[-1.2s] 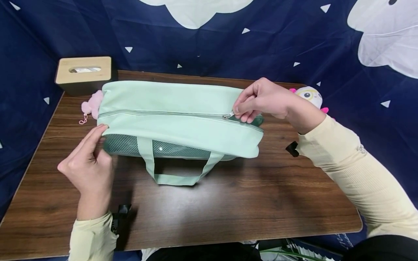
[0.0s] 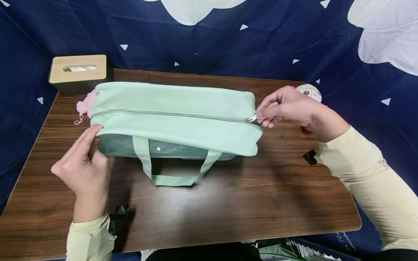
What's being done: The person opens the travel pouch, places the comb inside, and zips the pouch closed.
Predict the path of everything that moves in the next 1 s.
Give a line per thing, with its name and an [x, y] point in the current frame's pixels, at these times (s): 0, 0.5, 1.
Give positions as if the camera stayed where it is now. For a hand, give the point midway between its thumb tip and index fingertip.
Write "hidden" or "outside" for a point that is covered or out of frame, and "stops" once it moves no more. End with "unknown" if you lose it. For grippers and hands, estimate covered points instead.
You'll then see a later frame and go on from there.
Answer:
right hand: [253, 117] [261, 119] [264, 121]

